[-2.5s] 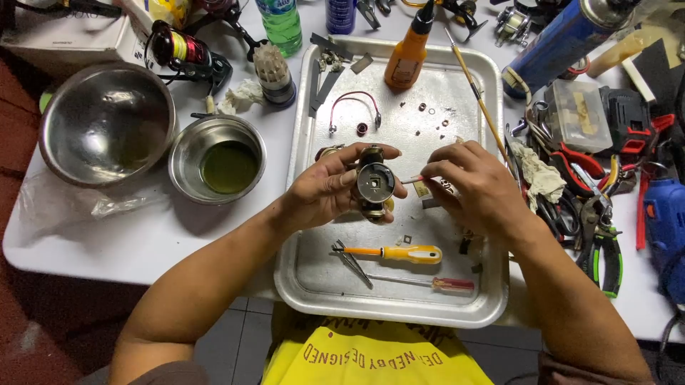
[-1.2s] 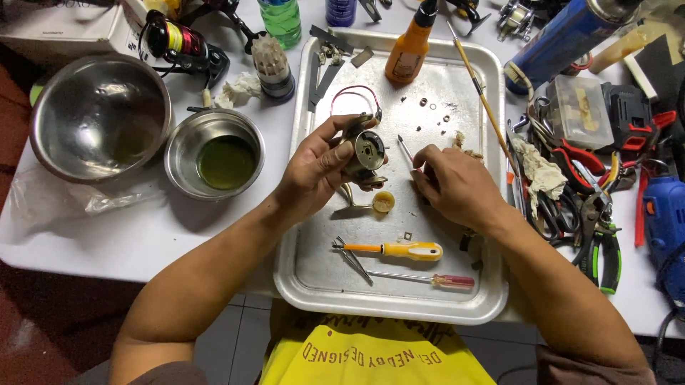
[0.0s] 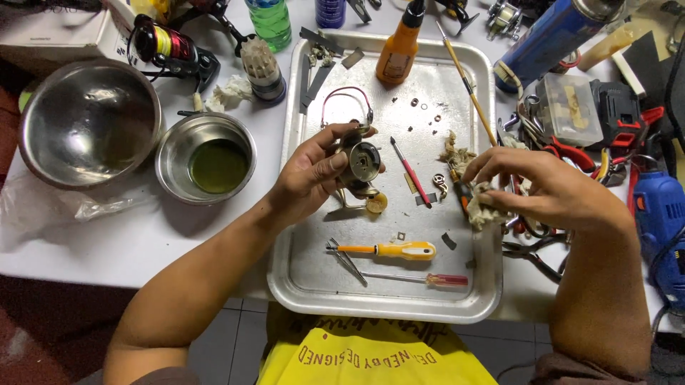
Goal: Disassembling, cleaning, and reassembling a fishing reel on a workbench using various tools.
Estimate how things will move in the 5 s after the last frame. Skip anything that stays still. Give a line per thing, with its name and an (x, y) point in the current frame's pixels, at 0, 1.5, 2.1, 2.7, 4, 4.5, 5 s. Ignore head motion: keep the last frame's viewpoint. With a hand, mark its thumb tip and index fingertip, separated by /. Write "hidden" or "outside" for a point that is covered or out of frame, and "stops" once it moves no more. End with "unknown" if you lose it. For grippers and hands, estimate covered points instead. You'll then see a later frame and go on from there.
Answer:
metal fishing reel rotor: (362, 163) (379, 180) (378, 180) (376, 181) (376, 182) (372, 178) (378, 190)
crumpled stained wiping tissue: (484, 207) (411, 191) (417, 191) (417, 193) (413, 191) (451, 153) (415, 204)
left hand: (342, 160)/(360, 130) (369, 189)/(380, 146) (381, 201)/(385, 144) (376, 201)/(380, 148) (367, 191)/(378, 146) (347, 177)/(384, 139) (362, 182)/(391, 150)
right hand: (485, 199)/(471, 192) (387, 186)/(390, 173) (394, 187)/(391, 179) (394, 183)/(392, 176) (395, 182)/(389, 177) (451, 134)/(453, 129) (397, 189)/(389, 184)

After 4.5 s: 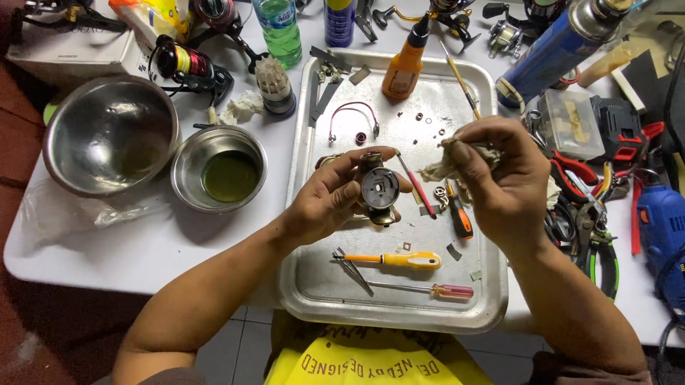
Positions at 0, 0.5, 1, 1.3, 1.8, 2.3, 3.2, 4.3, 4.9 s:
metal fishing reel rotor: (379, 188) (385, 200) (384, 198) (380, 205) (378, 208) (383, 211) (382, 202) (386, 194) (381, 193)
crumpled stained wiping tissue: (455, 165) (420, 213) (423, 200) (433, 164) (438, 179) (445, 180) (407, 199) (399, 195) (395, 190)
left hand: (356, 187)/(391, 151) (369, 192)/(397, 162) (368, 196)/(392, 165) (362, 204)/(390, 170) (360, 205)/(393, 175) (368, 211)/(400, 177) (373, 199)/(396, 168) (380, 200)/(389, 156) (373, 195)/(384, 154)
right hand: (455, 147)/(457, 142) (404, 199)/(396, 194) (409, 202)/(409, 183) (436, 163)/(447, 145) (422, 187)/(407, 156) (425, 178)/(418, 166) (404, 204)/(393, 200) (410, 207)/(396, 207) (407, 200)/(394, 199)

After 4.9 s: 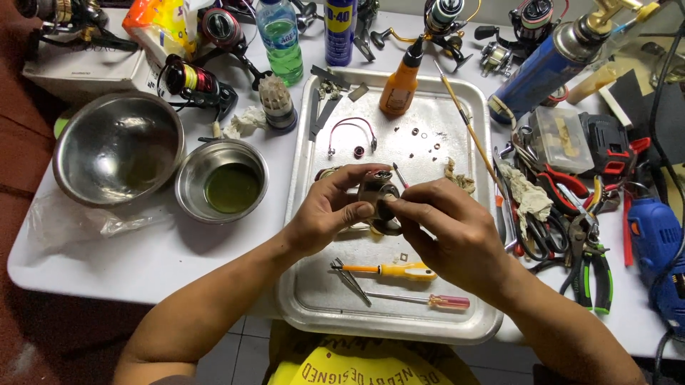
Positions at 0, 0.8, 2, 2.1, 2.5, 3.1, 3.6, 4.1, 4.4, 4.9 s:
metal fishing reel rotor: (379, 202) (379, 201) (380, 208) (380, 209) (380, 212) (383, 217) (386, 217) (387, 215) (388, 215) (375, 189)
crumpled stained wiping tissue: (392, 199) (426, 212) (426, 216) (428, 219) (424, 219) (403, 206) (417, 218) (431, 229) (430, 229) (453, 200)
left hand: (371, 204)/(382, 165) (384, 223)/(376, 178) (368, 211)/(384, 165) (369, 212)/(384, 167) (371, 211)/(389, 174) (367, 195)/(399, 181) (379, 211)/(401, 185) (379, 221)/(392, 182) (384, 223)/(393, 182) (357, 196)/(368, 155)
right hand: (404, 209)/(391, 207) (398, 207)/(396, 194) (404, 204)/(395, 201) (403, 205)/(395, 205) (400, 209)/(391, 212) (408, 211)/(401, 211) (400, 226)/(399, 212) (398, 225)/(405, 215) (399, 222)/(405, 214) (416, 199)/(421, 193)

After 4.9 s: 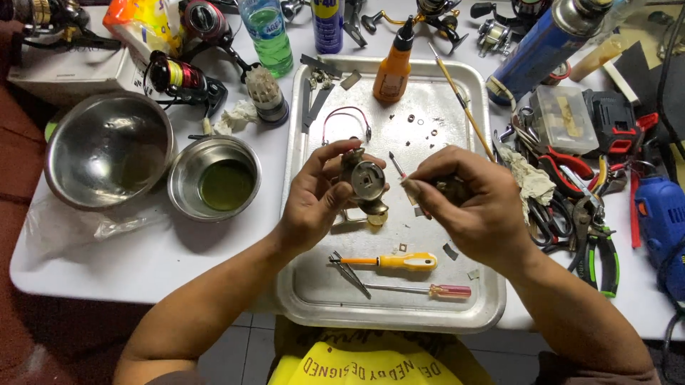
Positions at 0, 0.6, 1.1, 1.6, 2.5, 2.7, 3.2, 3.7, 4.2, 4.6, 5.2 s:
metal fishing reel rotor: (366, 182) (375, 203) (379, 207) (381, 204) (376, 198) (380, 203) (383, 207) (381, 207) (373, 203) (371, 203) (371, 214)
crumpled stained wiping tissue: (446, 190) (417, 214) hidden hidden (445, 185) (425, 209) (435, 198) (446, 187) (457, 175) (447, 189) hidden
left hand: (346, 191)/(358, 147) (360, 210)/(375, 165) (368, 205)/(385, 170) (370, 212)/(381, 172) (353, 193)/(384, 159) (360, 197)/(383, 167) (375, 213)/(382, 173) (372, 211)/(381, 174) (355, 203)/(380, 168) (385, 228)/(368, 161) (392, 241)/(374, 182)
right hand: (408, 191)/(413, 184) (392, 211)/(388, 201) (393, 222)/(385, 211) (389, 219)/(388, 207) (412, 189)/(416, 166) (398, 201)/(393, 192) (395, 214)/(396, 200) (391, 207)/(389, 197) (441, 171)/(448, 160) (421, 191)/(409, 174) (385, 217)/(383, 205)

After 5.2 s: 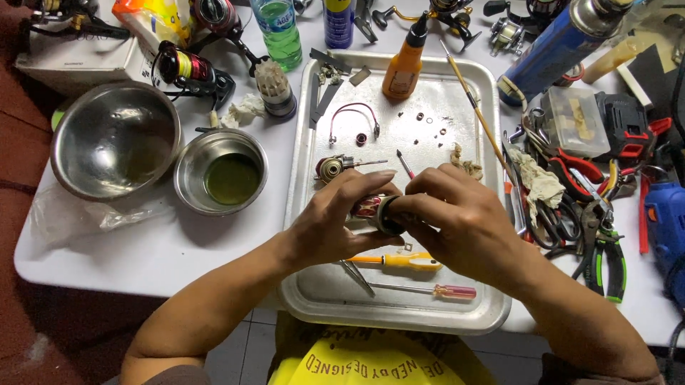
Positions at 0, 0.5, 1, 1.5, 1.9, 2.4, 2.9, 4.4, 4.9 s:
metal fishing reel rotor: (380, 212) (383, 223) (375, 208) (387, 225) (384, 212) (383, 226) (384, 231) (372, 184) (354, 188)
crumpled stained wiping tissue: hidden hidden (449, 215) (402, 223) (454, 188) (470, 169) (462, 172) (459, 164) (458, 163)
left hand: (400, 240)/(385, 180) (400, 235)/(387, 205) (392, 243)/(358, 178) (398, 230)/(390, 205) (399, 241)/(377, 184) (390, 256)/(368, 193) (394, 250)/(383, 209) (378, 205)/(390, 164) (359, 210)/(374, 163)
right hand: (394, 215)/(392, 204) (389, 211)/(397, 213) (415, 203)/(416, 188) (392, 220)/(396, 213) (430, 193)/(426, 185) (450, 177)/(447, 163) (442, 179)/(438, 167) (447, 167)/(435, 158) (445, 167)/(433, 159)

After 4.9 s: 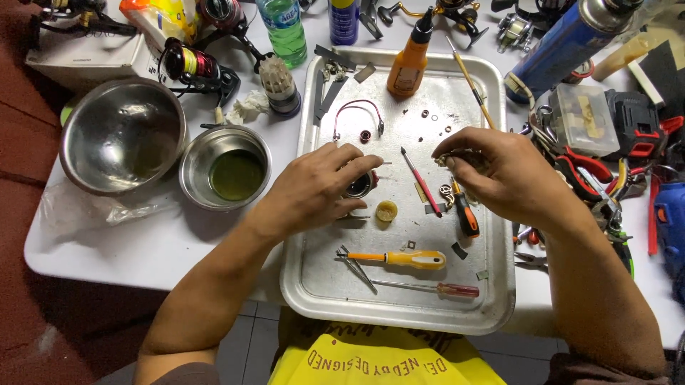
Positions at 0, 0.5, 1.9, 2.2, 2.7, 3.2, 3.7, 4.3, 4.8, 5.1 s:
crumpled stained wiping tissue: (462, 161) (464, 162) (420, 231) (418, 235) (405, 240) (407, 235) (409, 249) (414, 248) (418, 242) (415, 227)
left hand: (363, 207)/(378, 160) (371, 213)/(377, 168) (389, 224)/(395, 217) (388, 221)/(395, 201) (394, 230)/(397, 194) (394, 236)/(402, 192) (393, 230)/(401, 225) (403, 245)/(405, 226) (403, 242)/(410, 236) (392, 221)/(398, 213)
right hand: (450, 165)/(438, 156) (451, 166)/(438, 158) (416, 227)/(402, 208) (422, 226)/(411, 221) (412, 235)/(400, 238) (414, 232)/(409, 230) (411, 248)/(401, 202) (422, 237)/(423, 217) (411, 248)/(417, 232) (429, 238)/(433, 231)

